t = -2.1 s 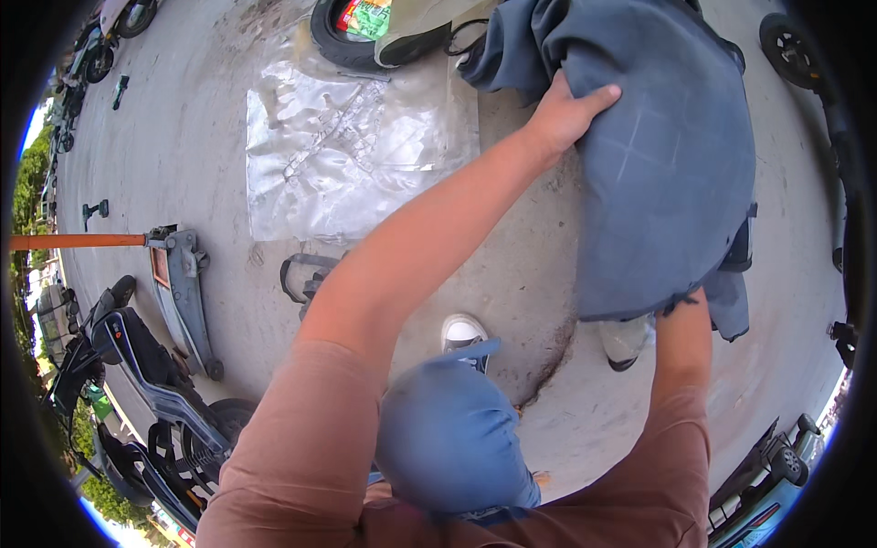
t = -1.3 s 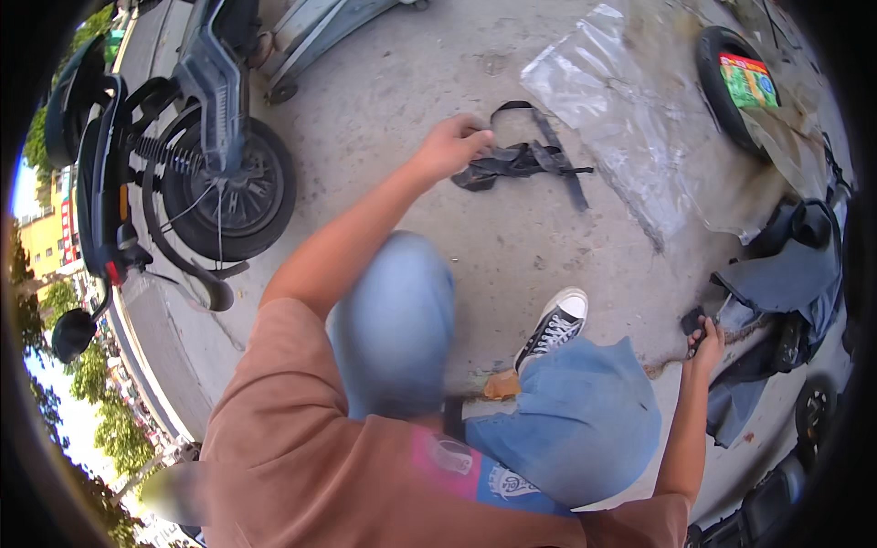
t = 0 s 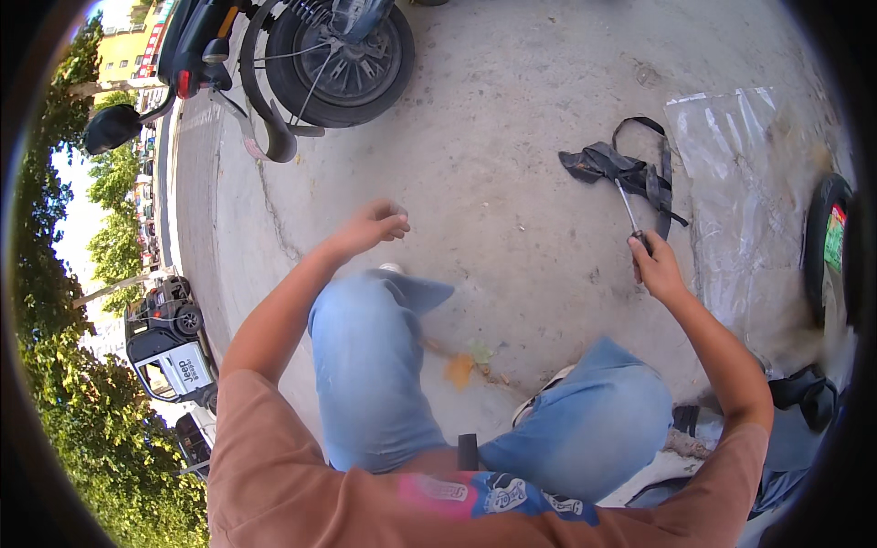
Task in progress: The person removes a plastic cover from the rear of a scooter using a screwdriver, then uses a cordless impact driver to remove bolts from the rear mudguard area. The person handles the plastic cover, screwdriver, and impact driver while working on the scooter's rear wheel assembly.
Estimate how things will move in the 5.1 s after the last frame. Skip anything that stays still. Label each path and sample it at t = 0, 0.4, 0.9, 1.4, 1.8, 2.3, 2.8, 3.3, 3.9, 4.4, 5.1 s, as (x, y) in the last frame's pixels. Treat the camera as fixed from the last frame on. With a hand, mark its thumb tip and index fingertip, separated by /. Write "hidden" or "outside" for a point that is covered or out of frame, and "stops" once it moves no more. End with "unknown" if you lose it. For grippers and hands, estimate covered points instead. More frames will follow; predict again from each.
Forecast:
black-handled screwdriver: (637, 233) (492, 195) (415, 167) (393, 158) stops
left hand: (404, 211)/(405, 216) (416, 172)/(424, 178) (335, 160)/(341, 154) (266, 151)/(276, 144) (344, 153)/(343, 138) (361, 107)/(338, 92) (365, 112)/(332, 96) (373, 118)/(339, 101) (378, 113)/(347, 98) (380, 109)/(348, 93) (386, 116)/(354, 101)
right hand: (630, 242)/(635, 253) (512, 208)/(522, 217) (458, 191)/(466, 185) (428, 18)/(431, 41) (410, 19)/(423, 31) (408, 17)/(424, 33) (408, 17)/(419, 38) (412, 22)/(413, 37) (408, 23)/(414, 38) (403, 18)/(421, 34) (389, 25)/(405, 31)

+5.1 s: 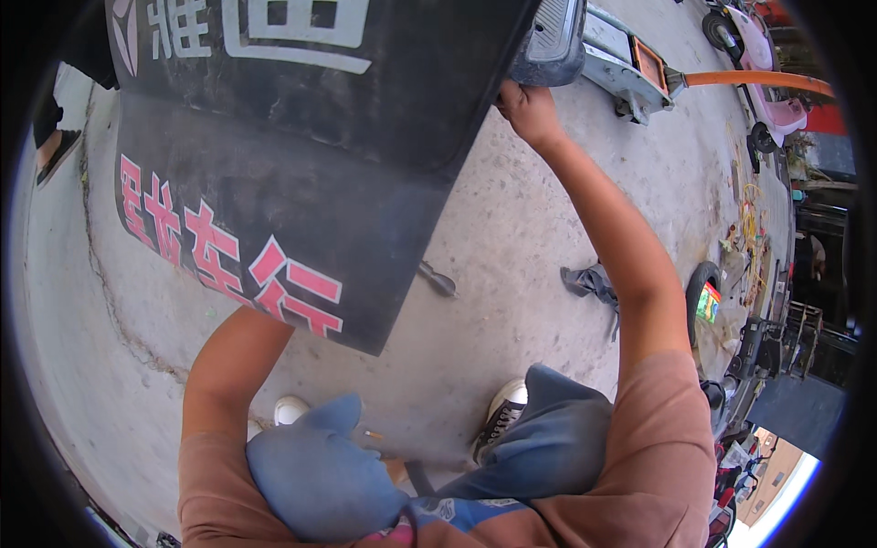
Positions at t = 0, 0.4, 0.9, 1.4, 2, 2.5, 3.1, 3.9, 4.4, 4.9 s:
left hand: (385, 189)/(332, 142) (388, 195)/(335, 153) (391, 183)/(338, 130) (397, 181)/(348, 126) (393, 180)/(348, 131) (390, 182)/(346, 136) unknown
right hand: (494, 64)/(492, 80) (504, 75)/(499, 98) (494, 59)/(494, 94) (496, 79)/(495, 89) (496, 62)/(484, 74) (496, 65)/(490, 74) (491, 70)/(486, 74) (494, 80)/(495, 81) (493, 79)/(497, 72) (498, 64)/(486, 74)

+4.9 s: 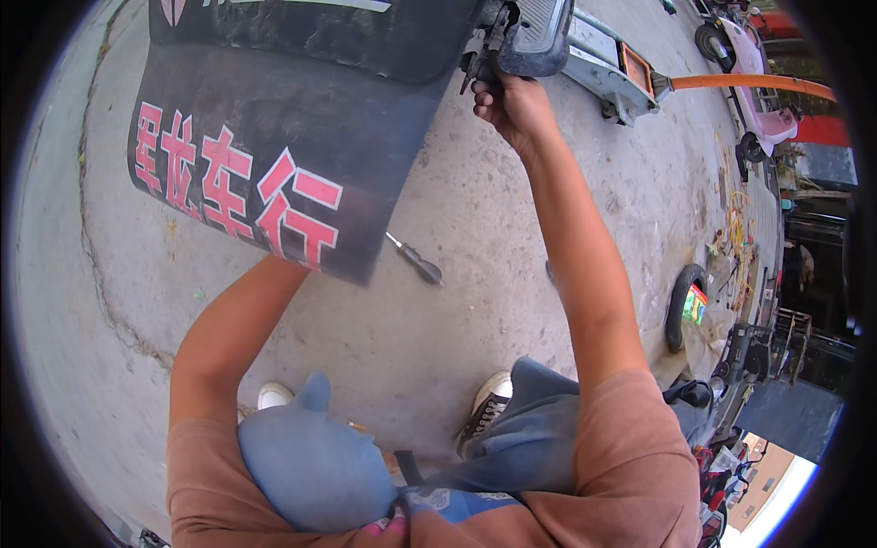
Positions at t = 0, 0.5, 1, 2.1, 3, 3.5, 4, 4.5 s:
dark metal socket: (488, 85) (491, 86) (494, 88) (495, 84) (524, 114) (503, 176) (515, 250) (501, 261)
right hand: (492, 59)/(481, 69) (489, 65)/(481, 70) (479, 73)/(481, 75) (500, 69)/(492, 71) (534, 98)/(512, 105) (490, 178)/(485, 181) (508, 250)/(500, 253) (491, 256)/(486, 265)

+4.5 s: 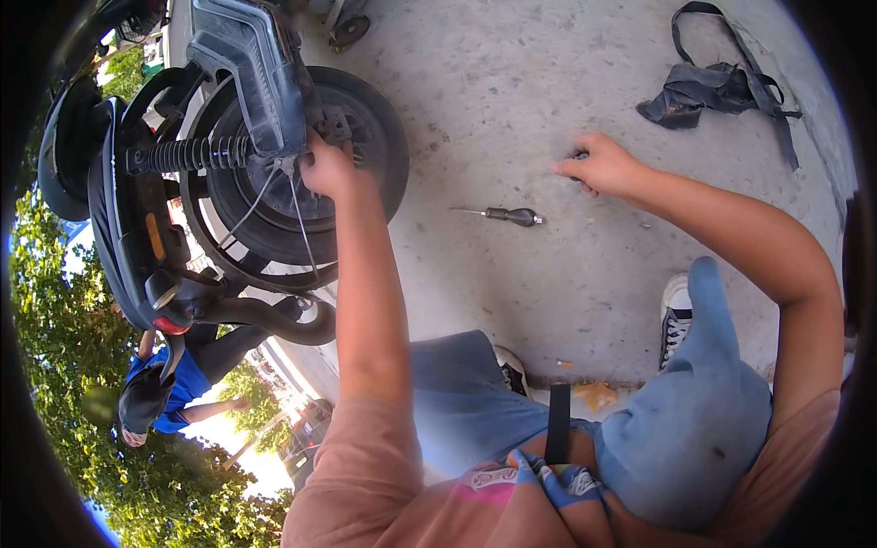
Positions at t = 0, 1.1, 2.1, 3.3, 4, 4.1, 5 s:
black-handled screwdriver: (499, 214) (499, 214) (499, 214) (397, 346) (212, 354) (207, 339) (219, 348)
dark metal socket: (578, 156) (578, 156) (525, 186) hidden hidden hidden hidden
left hand: (309, 129)/(312, 133) (367, 121)/(345, 117) (435, 308)/(443, 304) (391, 257)/(392, 256) (298, 205)/(311, 200) (308, 198)/(321, 193) (317, 159)/(323, 136)
right hand: (552, 167)/(569, 170) (556, 167)/(566, 171) (529, 212)/(536, 203) (434, 340)/(430, 336) (220, 313)/(197, 294) (217, 302)/(194, 285) (209, 336)/(186, 296)

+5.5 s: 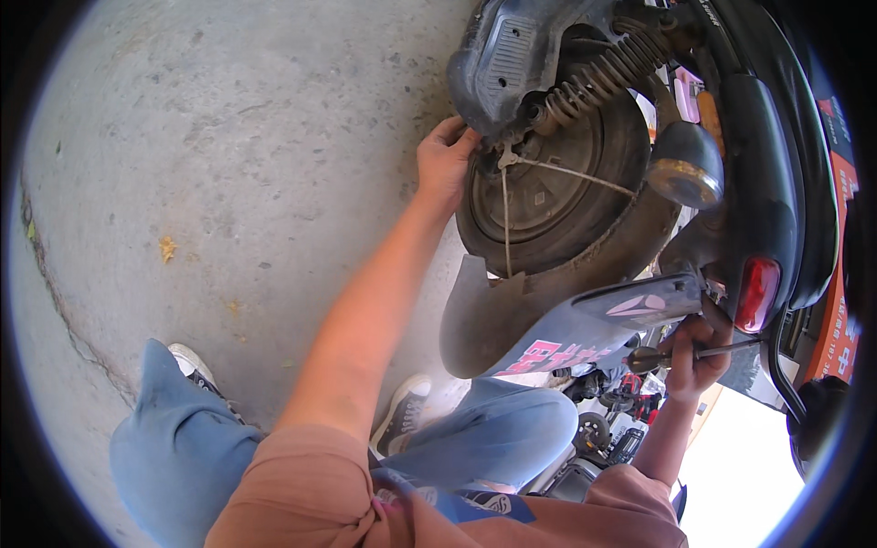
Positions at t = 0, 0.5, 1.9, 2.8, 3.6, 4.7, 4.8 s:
dark metal socket: hidden hidden hidden hidden (452, 144) (464, 160) (444, 184)
left hand: (479, 126)/(475, 115) (491, 132)/(484, 115) (478, 122)/(474, 121) (480, 120)/(474, 115) (457, 108)/(463, 115) (466, 171)/(470, 146) (454, 189)/(460, 165)

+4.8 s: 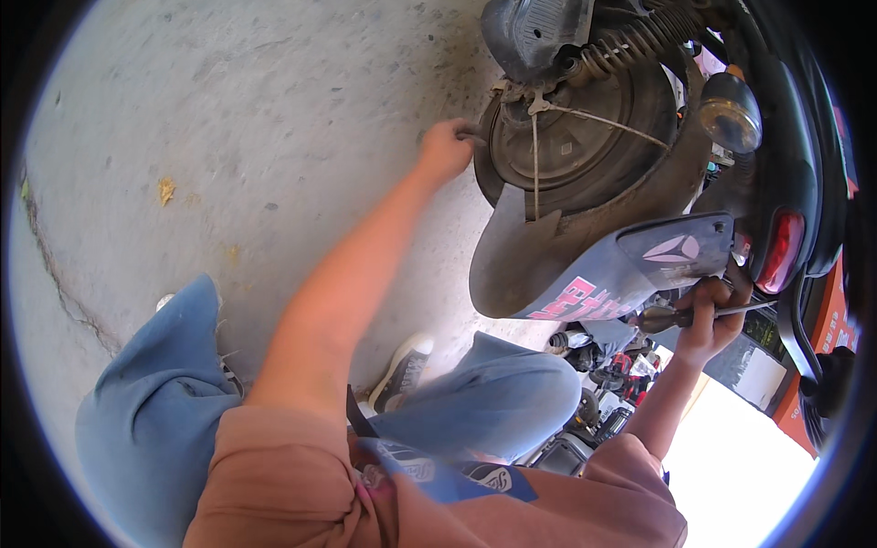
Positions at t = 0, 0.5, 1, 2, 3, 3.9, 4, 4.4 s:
black-handled screwdriver: (691, 315) (691, 318) (663, 339) (524, 319) (471, 323) (489, 310) (489, 308) hidden
dark metal socket: (463, 134) (480, 117) (433, 139) (489, 309) (459, 309) (477, 282) stops
left hand: (473, 139)/(480, 117) (492, 122)/(500, 101) (433, 109)/(436, 115) (502, 296)/(511, 297) (454, 288)/(455, 294) (475, 265)/(477, 269) stops
right hand: (704, 289)/(727, 258) (702, 289)/(723, 256) (665, 314)/(689, 283) (541, 300)/(518, 306) (467, 323)/(469, 311) (482, 295)/(483, 297) (482, 293)/(482, 296) (476, 291)/(482, 285)

